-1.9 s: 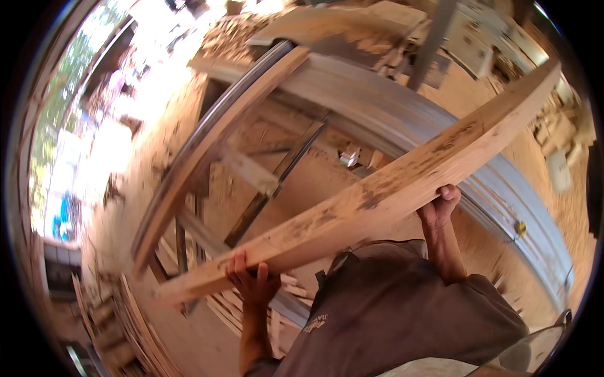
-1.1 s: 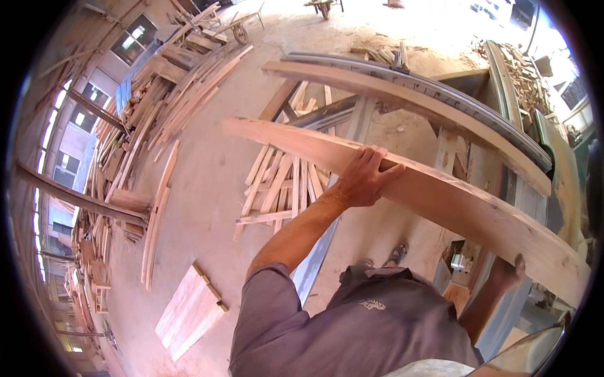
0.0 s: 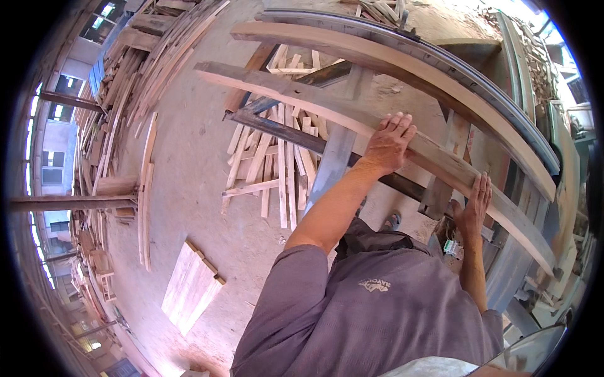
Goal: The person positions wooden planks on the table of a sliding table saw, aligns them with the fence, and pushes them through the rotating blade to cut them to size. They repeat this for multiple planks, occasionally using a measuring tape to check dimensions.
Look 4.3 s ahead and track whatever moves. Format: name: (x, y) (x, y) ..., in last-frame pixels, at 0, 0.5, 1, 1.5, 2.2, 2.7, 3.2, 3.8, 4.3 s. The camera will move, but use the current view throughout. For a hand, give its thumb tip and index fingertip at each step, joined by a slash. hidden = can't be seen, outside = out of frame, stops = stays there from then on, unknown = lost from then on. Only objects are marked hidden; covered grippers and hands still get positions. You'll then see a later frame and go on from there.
long wooden plank with knots: (415, 149) (412, 121) (398, 111) (398, 111) (453, 210) (461, 208) (443, 188) (457, 180) (456, 188)
left hand: (411, 153)/(414, 127) (399, 136)/(391, 112) (346, 173)/(329, 148) (312, 208)/(293, 186) (368, 180)/(375, 154) (363, 164)/(377, 151) (342, 150)/(354, 133) (352, 134)/(363, 119) (421, 197)/(446, 170)
right hand: (461, 199)/(479, 174) (476, 170)/(487, 151) (450, 202)/(461, 190) (467, 230)/(465, 224) (460, 218)/(458, 211) (467, 219)/(465, 210) (451, 208)/(447, 204) (495, 217)/(492, 202) (450, 219)/(448, 218)

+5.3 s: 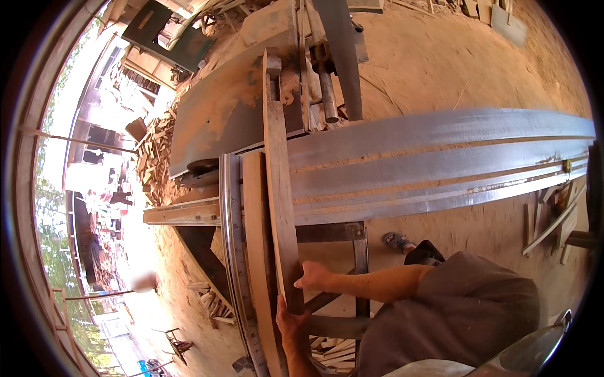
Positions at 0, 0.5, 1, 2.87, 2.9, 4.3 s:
long wooden plank with knots: (288, 269) (286, 274) (289, 279) (320, 319) (320, 318) (304, 322)
left hand: (306, 307)/(284, 293) (300, 308)/(285, 292) (305, 306)/(285, 291) (336, 343)/(333, 338) (338, 342)/(335, 338) outside/(311, 373)
right hand: (295, 285)/(301, 274) (293, 287)/(293, 273) (301, 297)/(295, 288) (322, 259)/(322, 262) (320, 258)/(321, 261) (302, 221)/(303, 223)

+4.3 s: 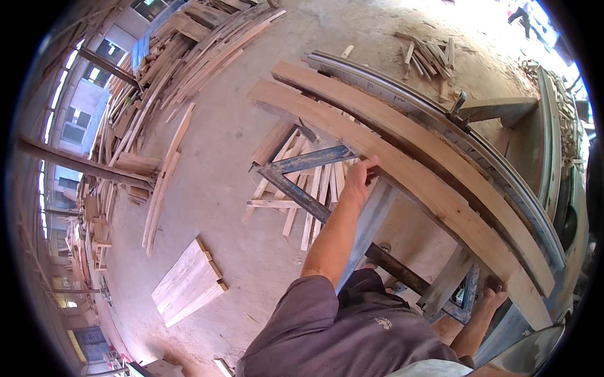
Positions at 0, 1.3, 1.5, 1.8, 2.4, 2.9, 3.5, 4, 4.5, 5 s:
long wooden plank with knots: (434, 193) (454, 205) (464, 219) (477, 223) (481, 203) (489, 214) (488, 214) (484, 207) (475, 202) (498, 219)
left hand: (376, 159)/(375, 159) (364, 137)/(371, 136) (365, 134)/(372, 133) (365, 122)/(362, 123) (419, 174)/(405, 164) (448, 196)/(445, 193) (467, 206)/(447, 200) (471, 195)/(463, 191) (462, 195)/(456, 190) (461, 169)/(449, 170)
right hand: (506, 278)/(503, 273) (506, 269)/(506, 261) (503, 266)/(502, 260) (504, 250)/(498, 246) (492, 242)/(487, 246) (524, 263)/(527, 258) (532, 270)/(540, 263) (525, 282)/(520, 278) (523, 275)/(519, 272) (541, 253)/(552, 249)

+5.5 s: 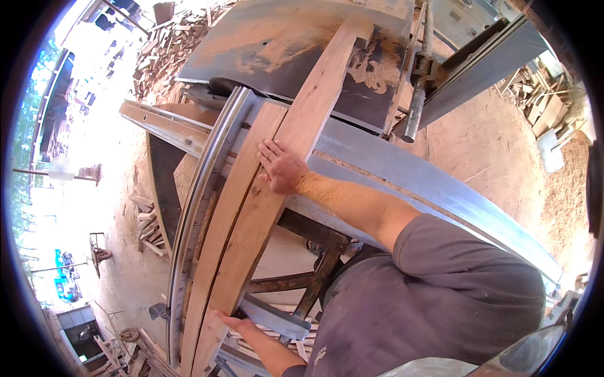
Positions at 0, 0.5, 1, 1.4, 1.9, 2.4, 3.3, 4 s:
long wooden plank with knots: (249, 236) (255, 230) (258, 241) (269, 235) (264, 233) (260, 223) (220, 273) (216, 290)
shorter straight wooden plank: (220, 226) (220, 226) (232, 233) (239, 221) (238, 223) (235, 214) (215, 212) (215, 212)
left hand: (213, 312)/(219, 302) (208, 327)/(209, 317) (181, 284)/(175, 288) (198, 244)/(206, 255) (198, 237)/(205, 250) (199, 225)/(208, 239) (255, 346)/(250, 355) (197, 340)/(202, 344)
right hand: (263, 176)/(262, 151) (261, 169)/(259, 147) (260, 176)/(256, 154) (256, 265)/(252, 267) (250, 240)/(248, 245) (251, 225)/(249, 230) (250, 230)/(255, 238) (261, 187)/(259, 188)

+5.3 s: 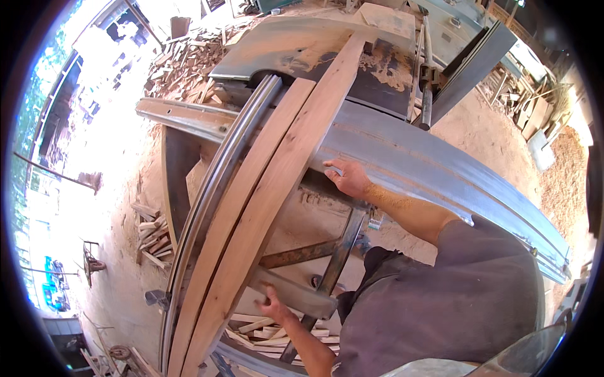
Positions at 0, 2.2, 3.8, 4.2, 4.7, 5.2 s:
long wooden plank with knots: (253, 226) (252, 225) (239, 187) (225, 186) (226, 156) (226, 156)
shorter straight wooden plank: (226, 215) (224, 213) (216, 172) (202, 173) (207, 151) (207, 151)
metal sliding saw carriage with fence: (392, 160) (380, 170) (361, 130) (350, 131) (350, 155) (350, 160)
left hand: (268, 289)/(260, 291) (283, 290)/(275, 286) (242, 289)/(247, 296) (229, 282)/(237, 289) (228, 282)/(229, 284) (246, 281)/(241, 284)
right hand: (328, 173)/(326, 165) (293, 140)/(284, 132) (259, 148)/(254, 133) (244, 144)/(240, 130) (353, 92)/(350, 92) (296, 56)/(294, 54)

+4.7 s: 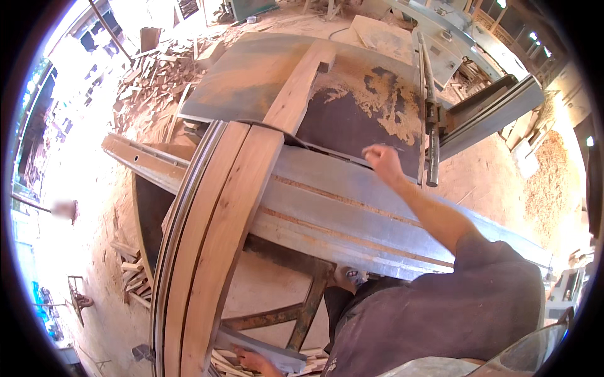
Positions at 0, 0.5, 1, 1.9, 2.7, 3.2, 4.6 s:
metal sliding saw carriage with fence: (349, 212) (353, 221) (366, 226) (368, 218) (345, 165) stops
notched wooden offcut: (300, 87) (293, 91) (350, 96) (497, 278) (521, 319) (550, 324) hidden
left hand: (238, 350)/(237, 348) (256, 347)/(251, 349) (259, 346)/(256, 346) (277, 357)/(272, 357) (500, 306)/(497, 295) (534, 303)/(535, 287) (429, 339)/(419, 333)
right hand: (363, 155)/(357, 153) (286, 93)/(282, 90) (341, 95)/(348, 74) (485, 247)/(463, 248) (506, 312)/(498, 304) (535, 327)/(537, 312) (489, 288)/(488, 282)

